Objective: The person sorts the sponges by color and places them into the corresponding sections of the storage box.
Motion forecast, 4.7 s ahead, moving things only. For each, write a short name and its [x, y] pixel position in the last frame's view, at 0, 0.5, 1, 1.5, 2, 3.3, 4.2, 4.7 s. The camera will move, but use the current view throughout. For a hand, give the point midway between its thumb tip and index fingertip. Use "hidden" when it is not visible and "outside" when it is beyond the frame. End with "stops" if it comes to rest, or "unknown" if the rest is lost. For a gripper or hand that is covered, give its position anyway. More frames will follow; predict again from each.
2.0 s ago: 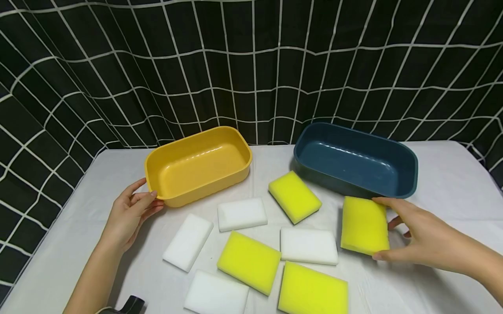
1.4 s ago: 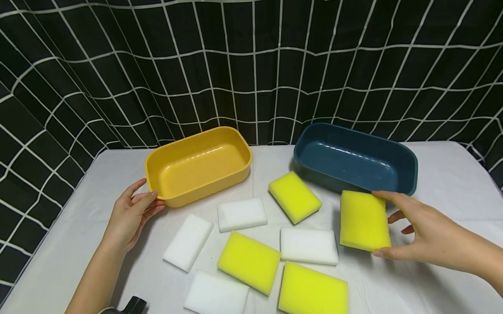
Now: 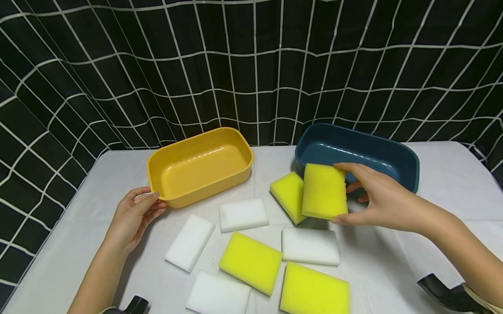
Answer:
yellow sponge with green scouring side: [325, 192] [307, 185] [289, 175] [270, 162] [251, 155] [226, 146] [206, 164] [206, 164]
right hand: [336, 189] [320, 182] [303, 173] [287, 161] [270, 154] [246, 146] [251, 149] [259, 156]

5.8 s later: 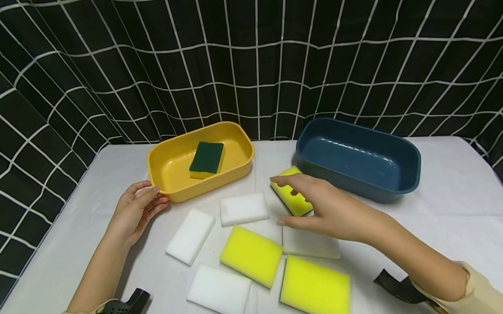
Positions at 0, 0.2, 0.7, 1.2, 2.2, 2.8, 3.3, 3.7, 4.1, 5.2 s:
yellow sponge with green scouring side: [315, 286] [315, 286] [315, 286] [315, 286] [314, 280] [303, 250] [274, 212] [258, 186] [248, 170] [223, 143]
right hand: [284, 196] [287, 211] [298, 250] [305, 271] [310, 269] [301, 238] [279, 201] [267, 177] [258, 162] [237, 138]

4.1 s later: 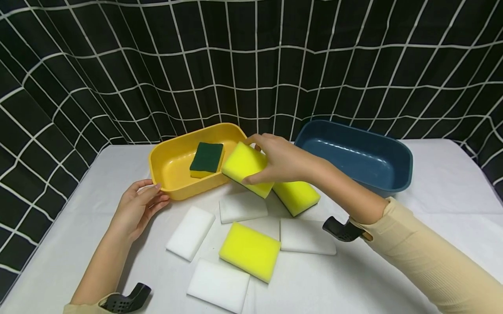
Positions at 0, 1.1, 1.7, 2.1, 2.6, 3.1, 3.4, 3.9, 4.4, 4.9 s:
yellow sponge with green scouring side: [247, 168] [223, 143] [218, 139] [222, 149] stops
yellow sponge with green scouring side: [297, 197] [297, 197] [297, 197] [297, 197] [297, 197] [297, 197] [297, 197] [297, 197] [297, 197] [289, 189]
right hand: [257, 161] [236, 139] [232, 136] [233, 138] [235, 143] [249, 154] [257, 160] [275, 173] [288, 181] [293, 185]

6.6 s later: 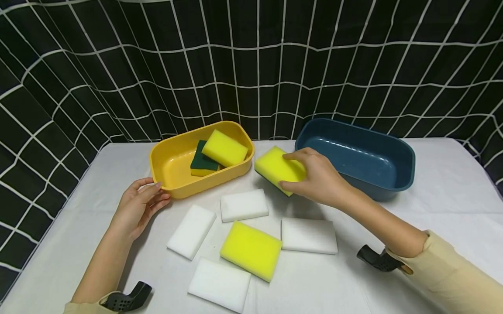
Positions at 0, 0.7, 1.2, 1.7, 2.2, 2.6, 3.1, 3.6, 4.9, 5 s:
yellow sponge with green scouring side: [280, 170] [243, 151] [218, 146] [199, 147] [186, 148] [180, 147] [182, 164] stops
right hand: [290, 169] [259, 152] [237, 148] [220, 148] [208, 149] [204, 149] [205, 152] [218, 153] [246, 200] [248, 205]

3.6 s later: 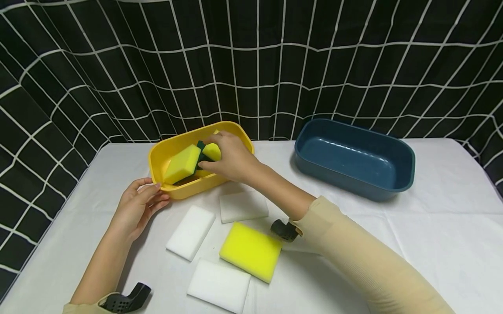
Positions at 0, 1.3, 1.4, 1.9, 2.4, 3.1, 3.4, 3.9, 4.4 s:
yellow sponge with green scouring side: [251, 252] [251, 252] [251, 252] [251, 252] [245, 249] [245, 248] [246, 246] [244, 237] [239, 226]
right hand: [218, 153] [246, 200] [247, 206] [254, 229] [254, 237] [254, 235] [254, 233] [253, 226] [249, 214]

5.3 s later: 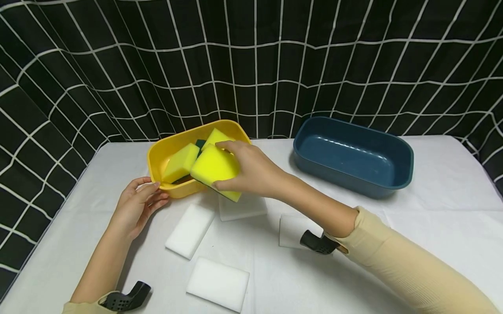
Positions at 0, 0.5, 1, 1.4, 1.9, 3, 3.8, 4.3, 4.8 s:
yellow sponge with green scouring side: [215, 170] [206, 145] [198, 134] [194, 133] [195, 139] stops
right hand: [230, 164] [222, 141] [215, 131] [212, 129] [213, 136] [214, 137] [230, 136] [245, 138] [255, 144]

